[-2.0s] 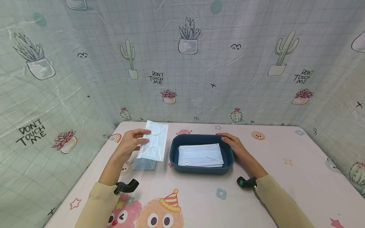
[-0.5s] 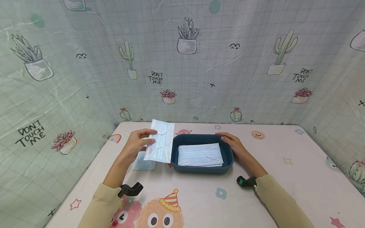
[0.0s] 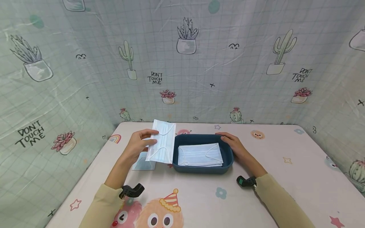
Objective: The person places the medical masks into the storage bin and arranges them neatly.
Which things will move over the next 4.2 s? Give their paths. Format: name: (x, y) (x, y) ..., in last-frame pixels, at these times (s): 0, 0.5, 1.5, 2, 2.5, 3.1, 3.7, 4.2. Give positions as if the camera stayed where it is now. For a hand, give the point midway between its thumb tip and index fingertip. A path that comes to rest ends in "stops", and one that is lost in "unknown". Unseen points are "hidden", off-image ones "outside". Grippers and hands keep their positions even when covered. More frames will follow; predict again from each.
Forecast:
light blue medical mask: (161, 141) (163, 142) (172, 145) (181, 142) (192, 139) (200, 145) (201, 151) (201, 153)
left hand: (156, 137) (157, 137) (168, 140) (177, 137) (186, 134) (198, 138) (201, 144) (201, 145)

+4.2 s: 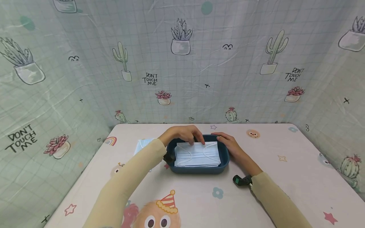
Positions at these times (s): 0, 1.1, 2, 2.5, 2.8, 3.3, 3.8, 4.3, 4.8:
light blue medical mask: (141, 145) (141, 145) (141, 145) (141, 145) (141, 145) (141, 145) (138, 153) (139, 152) (136, 144)
left hand: (197, 145) (195, 135) (156, 131) (139, 138) (136, 142) (136, 153) (135, 153) (135, 151) (134, 147)

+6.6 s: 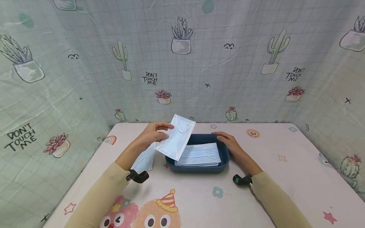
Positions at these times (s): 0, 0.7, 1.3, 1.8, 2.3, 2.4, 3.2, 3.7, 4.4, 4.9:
light blue medical mask: (176, 137) (192, 142) (197, 151) (197, 152) stops
left hand: (169, 132) (189, 134) (198, 144) (197, 145) (200, 143) (199, 142) (192, 138) (177, 131) (148, 136) (139, 143)

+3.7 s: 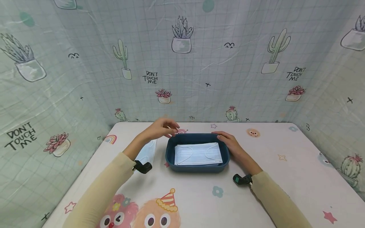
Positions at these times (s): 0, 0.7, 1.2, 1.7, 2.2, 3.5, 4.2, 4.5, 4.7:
light blue medical mask: (146, 153) (146, 153) (146, 153) (146, 153) (141, 154) (142, 154) (138, 147) (140, 146) (140, 143)
left hand: (177, 130) (148, 135) (139, 142) (134, 148) (133, 152) (136, 150) (134, 148) (136, 145) (136, 143)

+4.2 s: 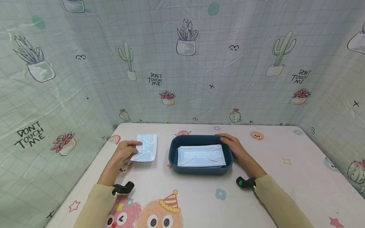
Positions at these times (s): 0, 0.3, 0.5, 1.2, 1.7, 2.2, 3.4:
light blue medical mask: (145, 148) (146, 145) (147, 143) (161, 141) (183, 142) (196, 145) (202, 153)
left hand: (138, 149) (139, 146) (140, 143) (154, 139) (175, 136) (192, 137) (203, 145)

